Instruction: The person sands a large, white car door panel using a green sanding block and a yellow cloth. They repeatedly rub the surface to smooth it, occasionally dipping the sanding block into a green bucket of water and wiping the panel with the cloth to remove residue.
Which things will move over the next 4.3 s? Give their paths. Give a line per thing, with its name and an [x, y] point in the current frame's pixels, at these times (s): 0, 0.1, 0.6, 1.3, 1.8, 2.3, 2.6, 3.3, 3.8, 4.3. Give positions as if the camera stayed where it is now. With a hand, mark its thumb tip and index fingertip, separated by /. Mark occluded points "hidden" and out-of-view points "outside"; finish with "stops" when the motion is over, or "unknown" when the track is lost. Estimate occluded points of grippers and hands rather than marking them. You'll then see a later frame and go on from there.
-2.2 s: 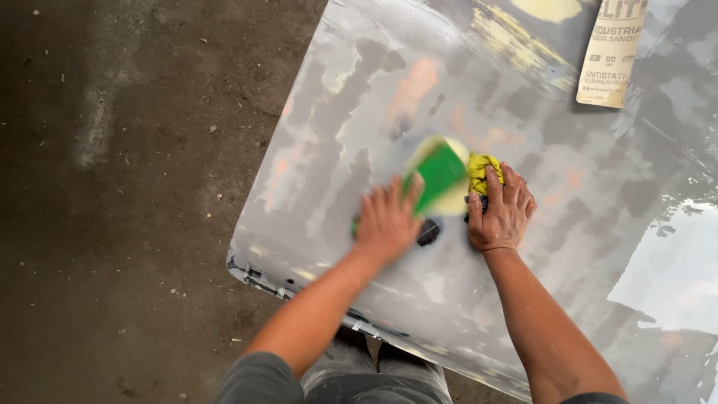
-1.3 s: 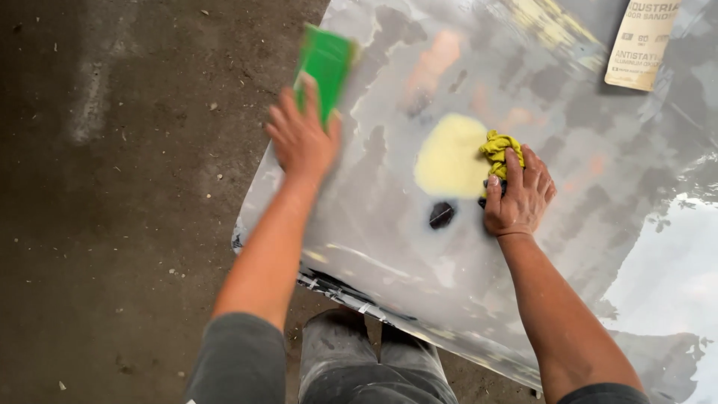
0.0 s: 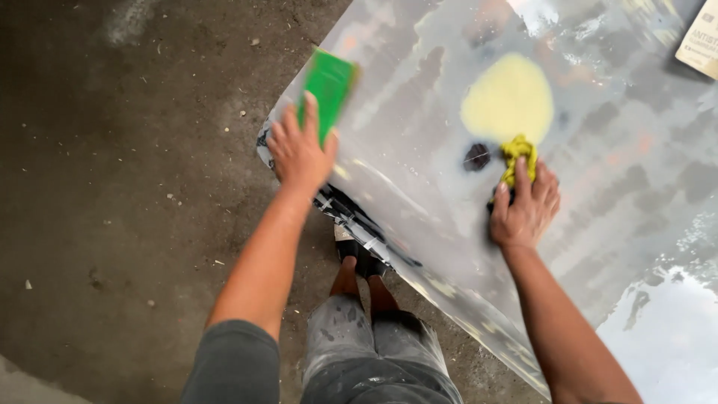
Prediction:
green sanding block: [322, 107] [298, 100] [304, 109] [296, 105] [362, 120] [355, 142] outside outside [360, 35] [319, 77]
yellow and dark cloth: [516, 165] [499, 181] [493, 182] [494, 183] [493, 182] [488, 61] [487, 33] stops
left hand: [332, 135]/[308, 95] [322, 125]/[289, 88] [323, 135]/[291, 102] [317, 126]/[281, 91] [368, 148]/[355, 104] [355, 166]/[364, 119] outside outside [351, 64]/[361, 16] [312, 104]/[317, 56]
right hand: [499, 187]/[520, 159] [483, 202]/[502, 175] [478, 208]/[495, 180] [478, 203]/[495, 176] [479, 205]/[498, 178] [473, 77]/[498, 47] [472, 56]/[494, 26] stops

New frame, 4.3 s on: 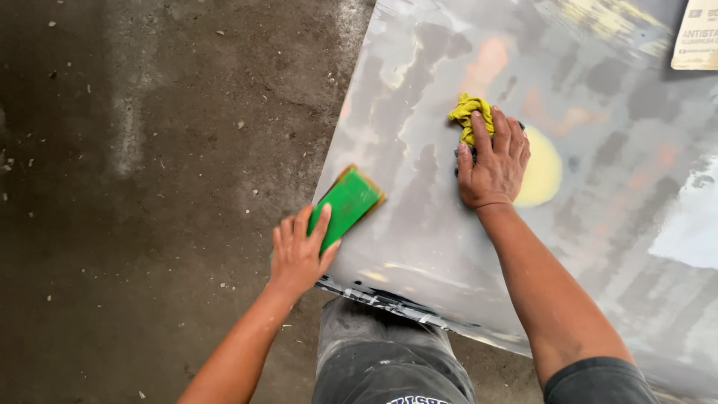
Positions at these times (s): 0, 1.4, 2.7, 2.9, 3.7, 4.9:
green sanding block: [334, 219] [346, 196] [370, 113] [327, 231] [335, 224] [402, 83]
yellow and dark cloth: [472, 123] [474, 125] [484, 185] [485, 184] [476, 138] [476, 142]
left hand: [336, 243]/[326, 205] [345, 221]/[340, 183] [370, 139]/[365, 91] [325, 255]/[324, 219] [330, 245]/[343, 210] [397, 111]/[401, 64]
right hand: [463, 150]/[476, 118] [465, 149]/[477, 116] [469, 208]/[486, 180] [471, 202]/[488, 176] [460, 159]/[482, 132] [456, 164]/[481, 138]

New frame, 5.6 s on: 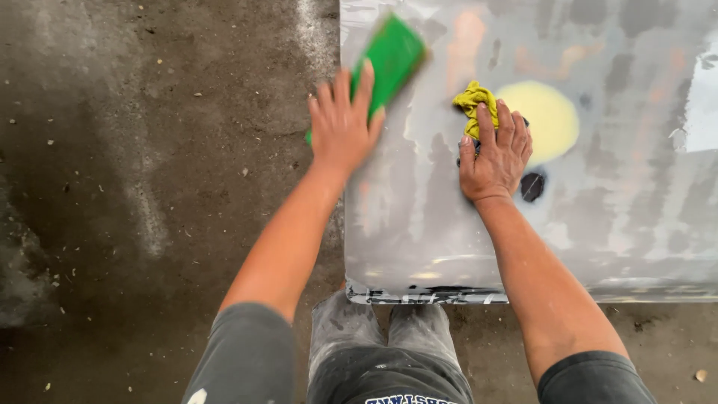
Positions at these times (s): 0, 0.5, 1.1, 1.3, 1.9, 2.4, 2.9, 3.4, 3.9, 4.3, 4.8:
green sanding block: [372, 82] [370, 153] [366, 218] [376, 91] [347, 236] [368, 225] [375, 60] [391, 190] [365, 242] [360, 69] [380, 149]
yellow and dark cloth: [477, 111] [476, 112] [475, 113] [423, 171] [407, 39] [449, 208] [504, 139] stops
left hand: [378, 111]/[364, 65] [372, 177]/[370, 137] [367, 238]/[367, 203] [387, 125]/[369, 79] [358, 268]/[342, 231] [368, 249]/[352, 210] [387, 92]/[368, 46] [391, 216]/[394, 179] [367, 267]/[364, 235] [372, 104]/[353, 59] [383, 173]/[377, 133]
right hand: [465, 142]/[481, 109] [465, 143]/[481, 109] [463, 143]/[479, 108] [411, 203]/[424, 170] [399, 79]/[408, 35] [453, 232]/[456, 204] [489, 166]/[510, 137] stops

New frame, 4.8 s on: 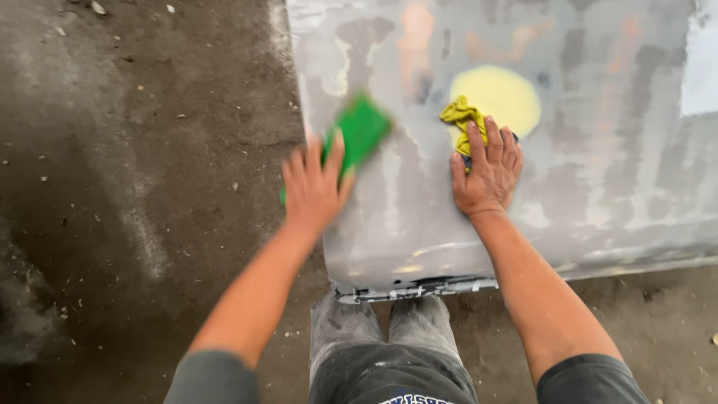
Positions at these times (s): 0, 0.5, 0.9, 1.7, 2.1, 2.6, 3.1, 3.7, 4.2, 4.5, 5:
green sanding block: [342, 149] [401, 235] [360, 41] [498, 118] [514, 82] [535, 198] [549, 172] [321, 110] [296, 165] [353, 172] [351, 199]
yellow and dark cloth: [464, 126] [472, 137] [552, 147] [566, 150] [608, 153] [615, 156] [617, 156] [502, 66] [430, 196] [544, 171] [419, 233]
left hand: [350, 173]/[336, 134] [399, 260]/[402, 227] [378, 62]/[350, 20] [490, 150]/[500, 105] [502, 115]/[516, 68] [525, 222]/[549, 183] [536, 197]/[558, 156] [341, 136]/[307, 98] [316, 196]/[283, 158] [361, 198]/[344, 160] [361, 222]/[344, 187]
right hand: [454, 156]/[471, 124] [466, 168]/[479, 136] [532, 171]/[561, 145] [550, 170]/[576, 146] [590, 169]/[620, 146] [615, 171]/[630, 149] [604, 167]/[631, 148] [473, 99]/[507, 63] [433, 217]/[444, 188] [505, 185]/[550, 169] [422, 256]/[425, 228]

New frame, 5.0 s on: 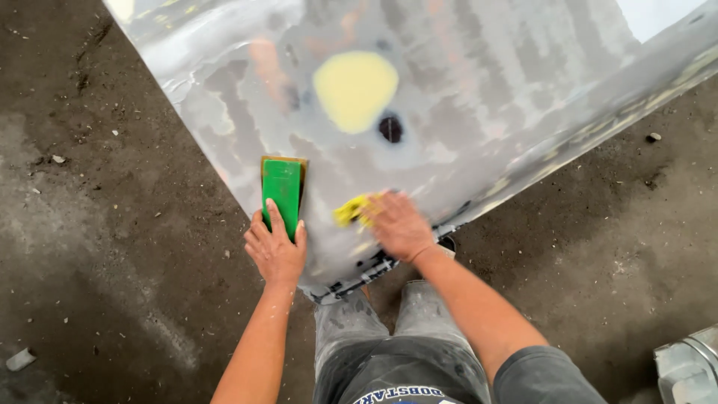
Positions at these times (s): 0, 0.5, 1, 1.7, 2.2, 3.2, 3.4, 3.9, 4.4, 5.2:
green sanding block: [282, 206] [409, 201] [469, 181] [483, 173] [490, 141] [702, 153] outside outside outside outside
yellow and dark cloth: [358, 211] [516, 154] [610, 101] [543, 150] [522, 123] outside outside outside outside outside
left hand: [301, 223]/[269, 199] [424, 218]/[400, 196] [475, 199]/[465, 173] [486, 192]/[478, 163] [499, 166]/[487, 132] [708, 134]/[707, 145] outside outside outside outside
right hand: [370, 229]/[360, 204] [485, 174]/[513, 151] [604, 113]/[629, 100] [538, 162]/[557, 137] [509, 155]/[526, 131] outside outside outside outside outside

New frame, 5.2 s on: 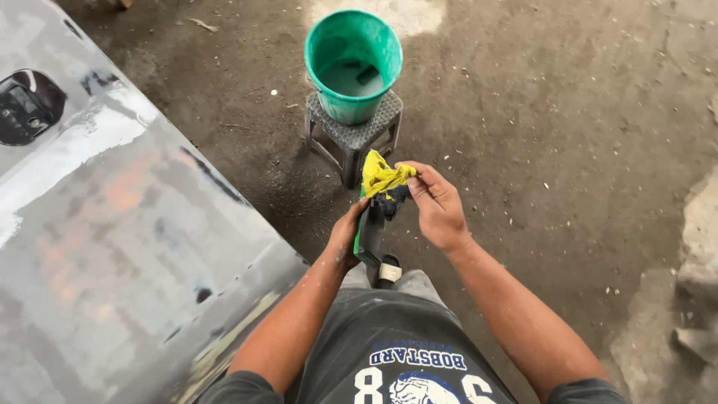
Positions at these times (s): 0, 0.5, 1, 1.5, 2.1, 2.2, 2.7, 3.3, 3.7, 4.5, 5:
green sanding block: [368, 222] [370, 127] [340, 86] [345, 72] [341, 88] [339, 85] [334, 21] [347, 60] [345, 71] [353, 43] [350, 73]
yellow and dark cloth: [386, 182] [383, 50] [354, 21] [356, 66] [359, 112] [352, 85] outside [353, 30] [352, 28] [344, 20] [351, 40]
left hand: [363, 201]/[378, 206] [360, 110]/[377, 115] [336, 70]/[346, 85] [338, 64]/[350, 73] [334, 83]/[343, 89] [333, 80]/[340, 87] [325, 20]/[340, 15] [341, 53]/[351, 55] [335, 60]/[347, 67] [343, 37]/[355, 38] [339, 62]/[351, 69]
right hand: [410, 180]/[400, 168] [406, 29]/[391, 19] [388, 8]/outside [363, 87]/[360, 79] [360, 118]/[358, 118] [359, 86]/[353, 87] outside [354, 14]/[357, 14] [356, 24]/[351, 29] [344, 17]/[342, 21] [360, 35]/[350, 32]

